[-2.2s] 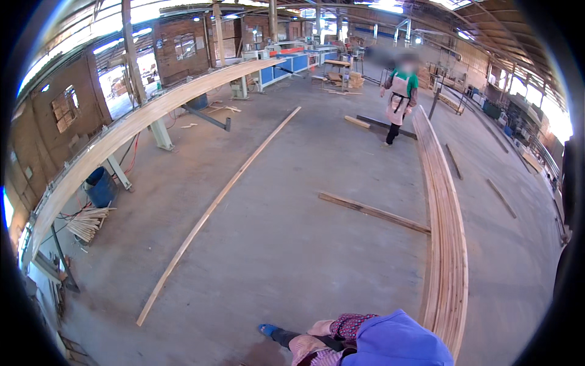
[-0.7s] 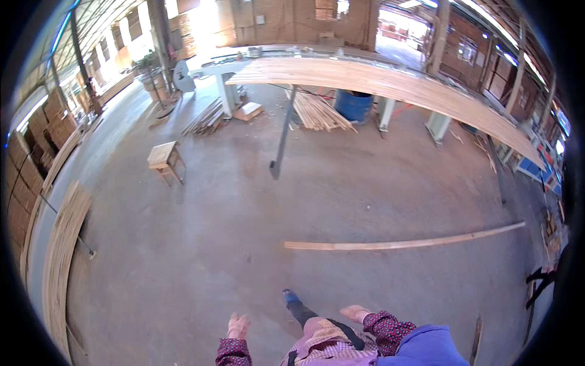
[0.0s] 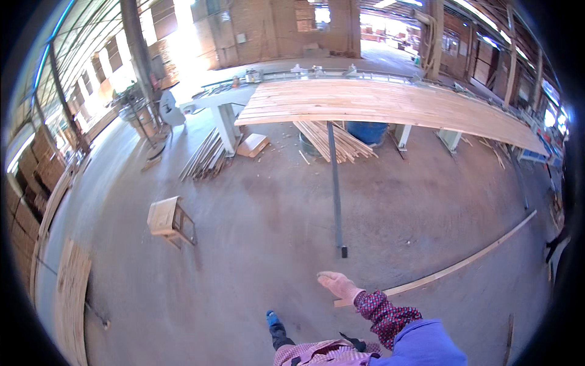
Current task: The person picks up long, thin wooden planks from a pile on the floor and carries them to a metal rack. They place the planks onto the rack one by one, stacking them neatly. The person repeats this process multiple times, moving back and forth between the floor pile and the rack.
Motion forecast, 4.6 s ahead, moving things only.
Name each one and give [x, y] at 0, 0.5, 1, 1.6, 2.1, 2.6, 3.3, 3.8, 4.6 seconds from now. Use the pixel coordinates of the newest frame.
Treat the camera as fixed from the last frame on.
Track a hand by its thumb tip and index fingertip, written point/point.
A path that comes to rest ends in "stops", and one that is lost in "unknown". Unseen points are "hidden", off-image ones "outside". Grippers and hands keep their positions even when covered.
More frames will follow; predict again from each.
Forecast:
left hand: [251, 355]/[246, 352] [203, 248]/[200, 243] [256, 152]/[252, 136] [259, 142]/[264, 139] [268, 133]/[277, 129] [273, 127]/[281, 125] [272, 127]/[278, 130] [277, 128]/[285, 123] [277, 127]/[282, 127]
right hand: [322, 281]/[321, 278] [288, 254]/[288, 253] [297, 171]/[295, 175] [307, 131]/[306, 134] [310, 132]/[308, 137] [304, 130]/[306, 134] stops

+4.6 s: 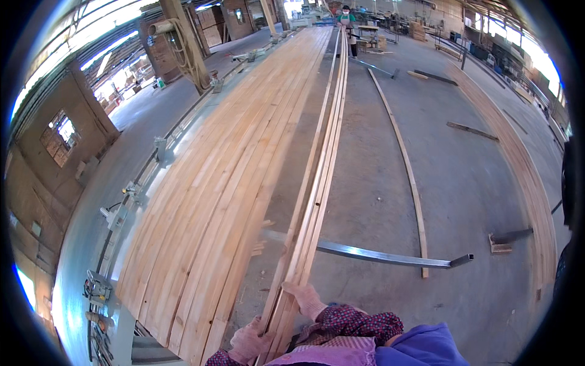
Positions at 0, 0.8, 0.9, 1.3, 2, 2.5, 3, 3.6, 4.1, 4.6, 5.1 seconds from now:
bundle of long wooden planks: [315, 197] [312, 199] [308, 198] [307, 205] [348, 293] [383, 297] [424, 295] [490, 272] [533, 263] [547, 254] [555, 246]
left hand: [273, 333]/[259, 319] [236, 328]/[225, 312] [247, 338]/[240, 321] [250, 323]/[259, 324] [352, 336]/[353, 327] [443, 318]/[442, 316] [460, 330]/[462, 331] [492, 310]/[487, 317] [529, 298]/[525, 304] [545, 280]/[541, 288] unknown
right hand: [284, 284]/[285, 286] [280, 284]/[281, 287] [281, 285]/[282, 287] [285, 283]/[285, 287] [362, 347]/[331, 348] [447, 339]/[414, 335] [462, 357]/[438, 350] outside unknown

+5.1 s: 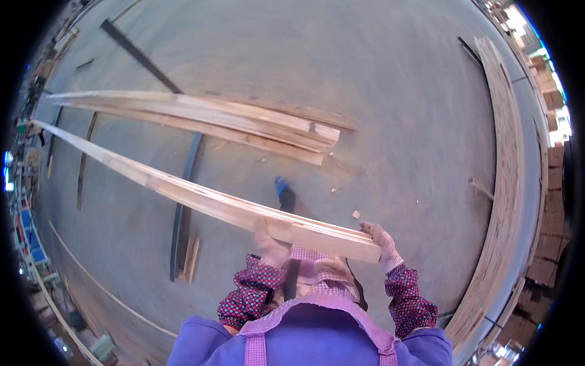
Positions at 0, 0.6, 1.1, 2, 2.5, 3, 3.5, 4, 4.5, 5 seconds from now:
bundle of long wooden planks: [201, 199] [241, 160] [250, 151] [260, 150] [269, 149] [252, 152] [252, 152] [257, 157] [251, 146] [217, 147]
left hand: [256, 220]/[270, 212] [268, 162]/[275, 164] [275, 154]/[281, 154] [276, 156]/[286, 146] [267, 152]/[274, 143] [273, 190]/[278, 187] [284, 206]/[293, 204] [332, 157]/[330, 168] [345, 142]/[335, 151] [334, 156]/[325, 158]
right hand: [371, 225]/[361, 225] [355, 169]/[350, 174] [359, 181]/[359, 176] [365, 183]/[364, 177] [360, 163]/[355, 168] [355, 157]/[346, 169] [345, 161]/[344, 172] [298, 186]/[304, 180] [284, 197]/[288, 193] [293, 182]/[301, 174]

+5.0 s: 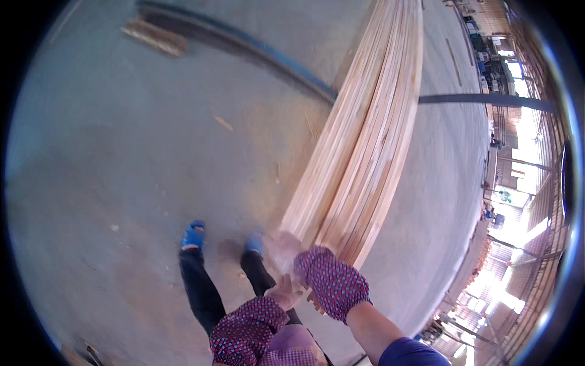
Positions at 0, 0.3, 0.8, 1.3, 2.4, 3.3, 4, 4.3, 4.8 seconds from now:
left hand: [300, 299]/[294, 282] [212, 292]/[204, 281] [138, 268]/[143, 268] [101, 269]/[101, 264] unknown
right hand: [266, 238]/[273, 245] [248, 270]/[258, 265] [284, 256]/[280, 247] [116, 101]/[125, 101] unknown

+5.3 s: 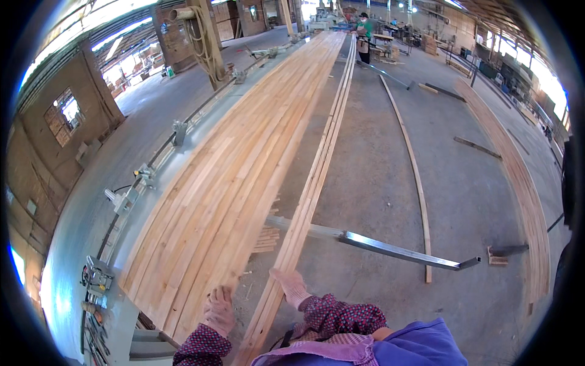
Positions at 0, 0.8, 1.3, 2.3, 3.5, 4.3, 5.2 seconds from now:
bundle of long wooden planks: [309, 197] [303, 196] [300, 200] [332, 222] [495, 240] [512, 247] [541, 250]
left hand: [230, 308]/[224, 288] [209, 303]/[198, 284] [239, 298]/[259, 304] [321, 318]/[322, 319] [504, 323]/[493, 318] [522, 267]/[518, 273] [548, 257]/[544, 263]
right hand: [273, 270]/[277, 276] [269, 269]/[273, 272] [272, 265]/[275, 266] [311, 354]/[299, 340] [506, 348]/[495, 343] [519, 331]/[513, 329] unknown

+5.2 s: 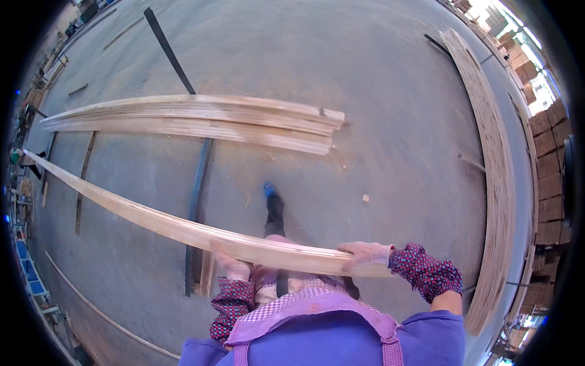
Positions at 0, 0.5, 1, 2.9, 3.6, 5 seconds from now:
bundle of long wooden planks: [187, 231] [208, 162] [232, 154] [203, 134] [203, 134] hidden
left hand: [210, 247]/[224, 236] [229, 156]/[243, 156] [233, 136]/[239, 143] [286, 133]/[282, 134] [294, 276]/[296, 278] [289, 365]/[288, 364]
right hand: [346, 274]/[340, 254] [352, 175]/[344, 163] [326, 151]/[325, 146] [286, 114]/[291, 110] [235, 188]/[241, 186] [216, 340]/[214, 334]

